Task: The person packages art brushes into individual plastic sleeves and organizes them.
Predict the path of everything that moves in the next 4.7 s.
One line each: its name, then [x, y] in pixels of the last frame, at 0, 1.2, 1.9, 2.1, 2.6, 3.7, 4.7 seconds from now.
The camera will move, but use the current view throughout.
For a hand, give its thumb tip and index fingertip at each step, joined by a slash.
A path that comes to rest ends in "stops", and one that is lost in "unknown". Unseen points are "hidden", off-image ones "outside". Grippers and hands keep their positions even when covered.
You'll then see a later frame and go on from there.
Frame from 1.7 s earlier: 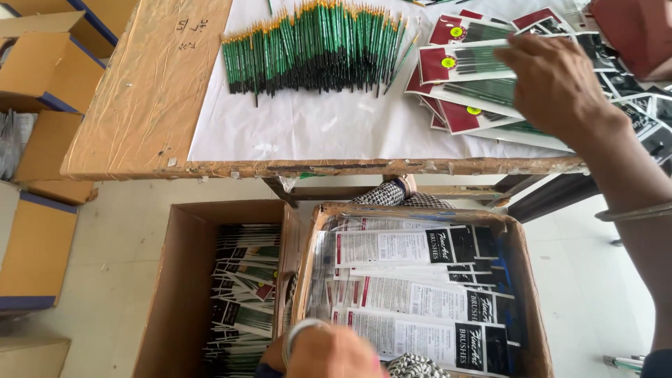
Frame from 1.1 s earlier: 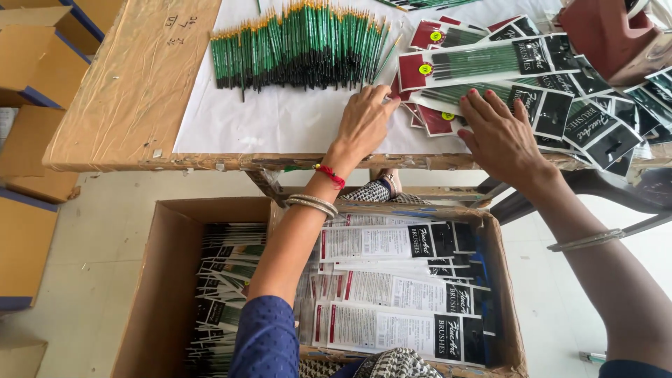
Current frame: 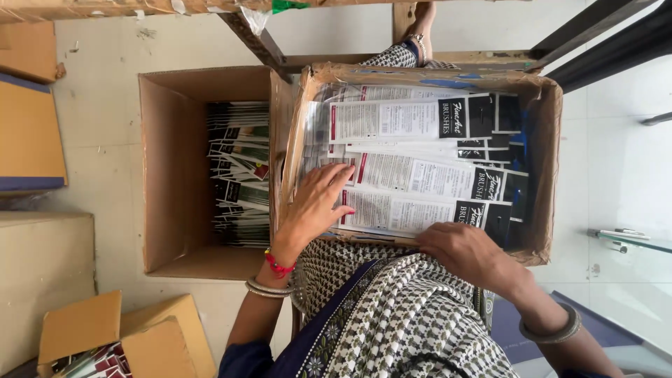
brush packet with maroon and black card: [420, 213] [424, 219] [424, 223] [421, 218] [415, 231] outside outside
brush packet with maroon and black card: hidden hidden hidden hidden [398, 150] [402, 131] [436, 194]
left hand: [351, 209]/[350, 169] [413, 170]/[428, 156] [399, 180]/[415, 150] [396, 181]/[411, 154] [378, 199]/[390, 195] [342, 136]/[350, 120] [428, 155]/[436, 148]
right hand: [423, 253]/[416, 240] [482, 179]/[489, 173] [645, 127]/[647, 107] [477, 188]/[478, 159] [469, 197]/[465, 203] outside [447, 192]/[447, 159]

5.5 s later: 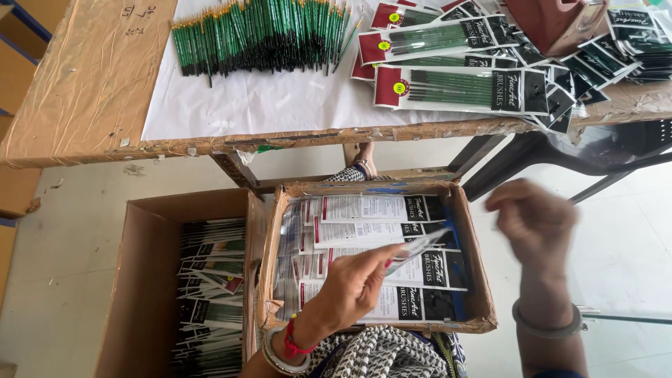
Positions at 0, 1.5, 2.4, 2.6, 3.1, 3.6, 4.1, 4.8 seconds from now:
brush packet with maroon and black card: [410, 252] [415, 291] [381, 272] [382, 266] [464, 62] stops
brush packet with maroon and black card: hidden hidden hidden hidden [375, 218] [364, 202] [366, 250] [395, 264]
left hand: [387, 263]/[400, 249] [380, 282]/[387, 269] [372, 256]/[370, 246] [358, 251]/[365, 247] [325, 256]/[327, 247] [330, 250]/[330, 240] [361, 255]/[366, 248] [403, 240]/[409, 225]
right hand: [499, 201]/[491, 198] [456, 272]/[454, 271] [428, 244]/[431, 247] [393, 275]/[390, 256] [417, 154]/[416, 139] [384, 208]/[377, 205] [385, 276]/[387, 239] [410, 242]/[401, 219]

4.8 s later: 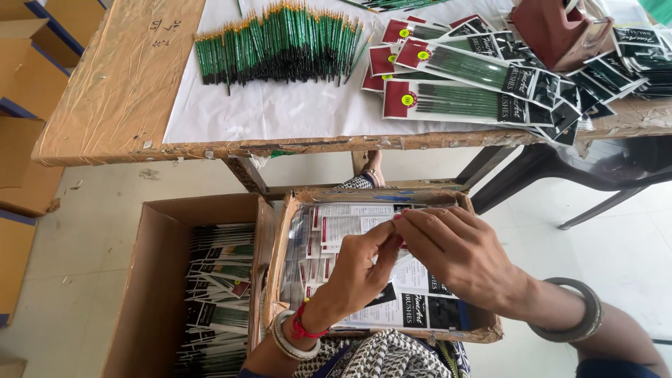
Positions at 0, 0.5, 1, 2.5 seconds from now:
brush packet with maroon and black card: [394, 262] [413, 235] [414, 285] [365, 276]
left hand: [402, 240]/[408, 227] [388, 250]/[398, 220] [382, 274]/[384, 274] [347, 243]/[342, 235]
right hand: [409, 243]/[399, 220] [523, 190]/[520, 178] [445, 275]/[445, 280] [386, 243]/[388, 234]

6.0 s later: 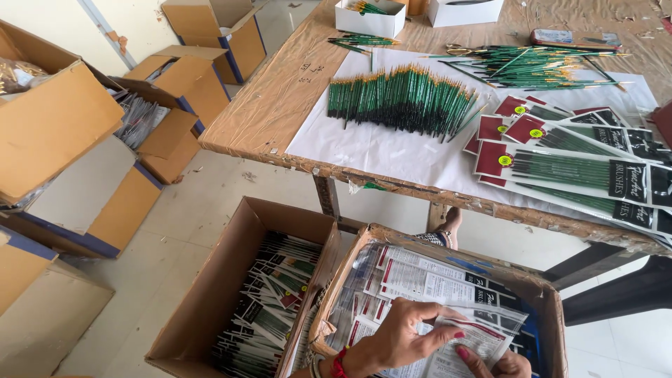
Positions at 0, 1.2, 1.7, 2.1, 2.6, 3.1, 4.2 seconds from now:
brush packet with maroon and black card: [467, 352] [459, 348] [446, 342] [456, 352] [462, 348] [649, 326] [542, 136]
brush packet with maroon and black card: hidden hidden hidden hidden hidden [424, 364] [435, 319]
left hand: [458, 330]/[463, 318] [459, 321]/[476, 305] [437, 304]/[450, 292] [429, 314]/[434, 309] [428, 317]/[432, 312] [399, 302]/[408, 304] [423, 319]/[400, 278]
right hand: [467, 351]/[469, 336] [515, 298]/[517, 291] [481, 332]/[482, 313] [488, 331]/[487, 329] [487, 347]/[481, 342] [569, 278]/[567, 262] [442, 358]/[449, 341]

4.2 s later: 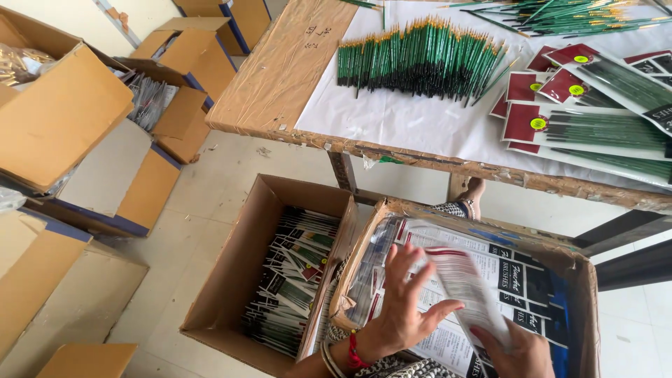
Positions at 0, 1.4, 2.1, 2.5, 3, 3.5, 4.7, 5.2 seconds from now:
brush packet with maroon and black card: [469, 299] [479, 327] [486, 323] [504, 327] [489, 326] outside stops
brush packet with maroon and black card: hidden hidden hidden hidden hidden [451, 355] [473, 320] [473, 339]
left hand: [461, 308]/[435, 265] [481, 305]/[497, 290] [457, 296]/[456, 291] [444, 305]/[458, 307] [444, 297]/[443, 291] [420, 326]/[428, 307] [465, 305]/[471, 285] [468, 295]/[480, 278]
right hand: [476, 336]/[483, 320] [615, 289]/[610, 277] [514, 310]/[513, 308] [521, 322]/[515, 325] [489, 333]/[490, 300] [596, 214]/[612, 186] [467, 332]/[469, 313] [487, 300]/[486, 276]

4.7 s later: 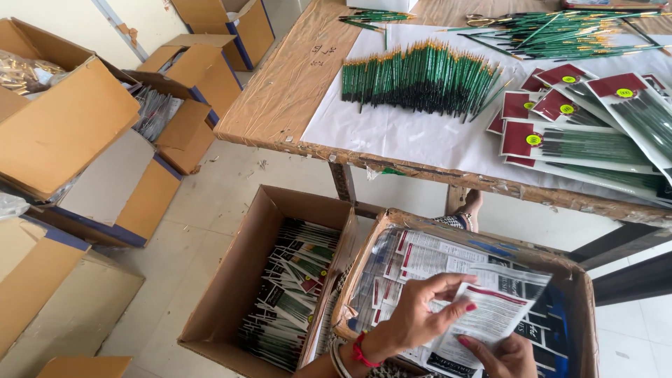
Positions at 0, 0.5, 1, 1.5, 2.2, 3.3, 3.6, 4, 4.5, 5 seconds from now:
brush packet with maroon and black card: [646, 121] [646, 121] [646, 121] [646, 121] [646, 121] [657, 113] [643, 104] stops
brush packet with maroon and black card: [478, 325] [481, 335] [493, 338] [487, 335] [481, 331] [619, 144] stops
left hand: [471, 307]/[476, 288] [474, 297]/[485, 281] [477, 309]/[493, 292] [469, 301]/[474, 296] [455, 310]/[458, 303] [391, 361]/[395, 357] [356, 337]/[350, 343] [352, 345]/[343, 347] [370, 353]/[363, 346] [429, 358]/[433, 328]
right hand: [470, 341]/[472, 323] [492, 301]/[491, 276] [611, 298]/[609, 289] [522, 323]/[519, 321] [518, 331]/[514, 327] [652, 132]/[651, 111] [560, 192]/[556, 172] [451, 366]/[448, 358] unknown

